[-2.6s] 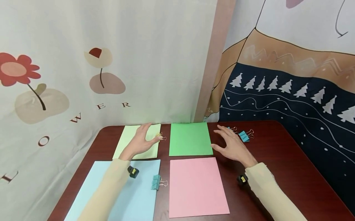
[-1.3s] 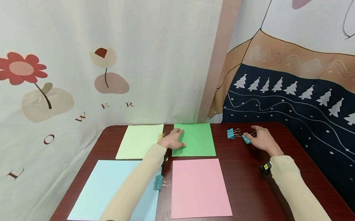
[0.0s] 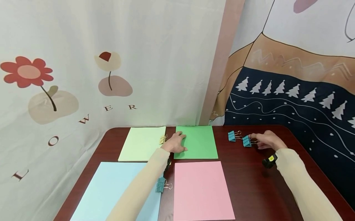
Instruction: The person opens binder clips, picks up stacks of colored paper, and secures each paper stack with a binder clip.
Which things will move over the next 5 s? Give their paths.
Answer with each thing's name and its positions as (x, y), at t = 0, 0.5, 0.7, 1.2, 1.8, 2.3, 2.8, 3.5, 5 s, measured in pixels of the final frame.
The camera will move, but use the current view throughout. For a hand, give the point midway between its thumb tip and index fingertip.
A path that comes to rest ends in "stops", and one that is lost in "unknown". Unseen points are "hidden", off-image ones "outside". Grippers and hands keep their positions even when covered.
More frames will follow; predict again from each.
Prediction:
green paper stack: (196, 142) (196, 142) (196, 142) (196, 142) (196, 142) (196, 142) (196, 142) (197, 143) (187, 135)
blue binder clip: (247, 141) (248, 143) (249, 143) (250, 142) (250, 140) (247, 141) (243, 141) (243, 136) (228, 133)
right hand: (250, 140) (247, 142) (247, 142) (250, 141) (256, 142) (253, 143) (250, 143) (250, 140) (235, 137)

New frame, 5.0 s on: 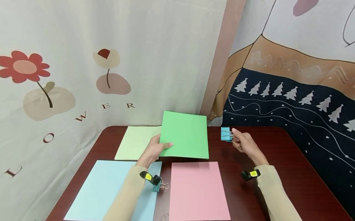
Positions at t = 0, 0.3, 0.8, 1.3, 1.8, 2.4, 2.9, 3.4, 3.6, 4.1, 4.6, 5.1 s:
green paper stack: (185, 135) (184, 136) (185, 138) (187, 139) (189, 140) stops
blue binder clip: (226, 134) (223, 134) (220, 136) (216, 138) (214, 139) (214, 139) (213, 137) (213, 136) (211, 137) stops
left hand: (167, 140) (167, 142) (167, 143) (169, 145) (170, 146) (172, 147) (170, 145) (171, 145) (171, 145) (169, 145) (169, 149) (169, 150)
right hand: (233, 137) (230, 138) (226, 140) (224, 141) (220, 142) (218, 142) (214, 137) (212, 133) (212, 134) (210, 136) (210, 137) (209, 134)

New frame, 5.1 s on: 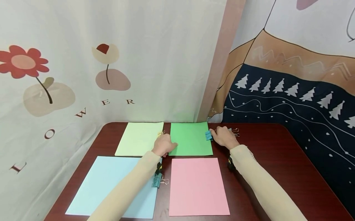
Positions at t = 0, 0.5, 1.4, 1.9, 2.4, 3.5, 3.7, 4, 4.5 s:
left hand: (169, 147) (168, 140) (188, 167) (186, 175) (185, 176) (181, 173) stops
right hand: (210, 130) (213, 127) (229, 125) (233, 129) (232, 129) (228, 136) stops

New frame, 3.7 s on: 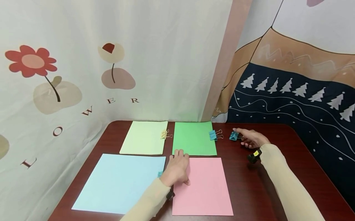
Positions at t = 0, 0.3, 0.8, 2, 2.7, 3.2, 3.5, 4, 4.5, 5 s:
pink paper stack: (201, 185) (201, 185) (201, 185) (201, 184) (201, 182) (196, 169) (194, 161) (190, 154) stops
blue binder clip: (235, 136) (236, 137) (236, 137) (238, 135) (241, 134) (242, 133) (242, 132) (236, 135) (230, 139) (225, 142)
left hand: (184, 172) (183, 172) (183, 174) (182, 167) (186, 160) (180, 149) (175, 143) (172, 137) stops
right hand: (233, 135) (234, 134) (234, 136) (242, 135) (246, 135) (250, 136) (250, 136) (245, 138) (239, 143) (233, 146)

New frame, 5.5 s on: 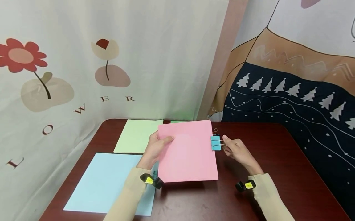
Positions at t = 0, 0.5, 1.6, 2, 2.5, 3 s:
pink paper stack: (187, 152) (188, 152) (191, 165) (191, 174) (192, 180) hidden
blue binder clip: (216, 143) (213, 144) (215, 158) (216, 167) (216, 173) hidden
left hand: (168, 135) (169, 135) (168, 146) (170, 154) (171, 164) unknown
right hand: (223, 146) (218, 147) (217, 159) (219, 168) (219, 174) unknown

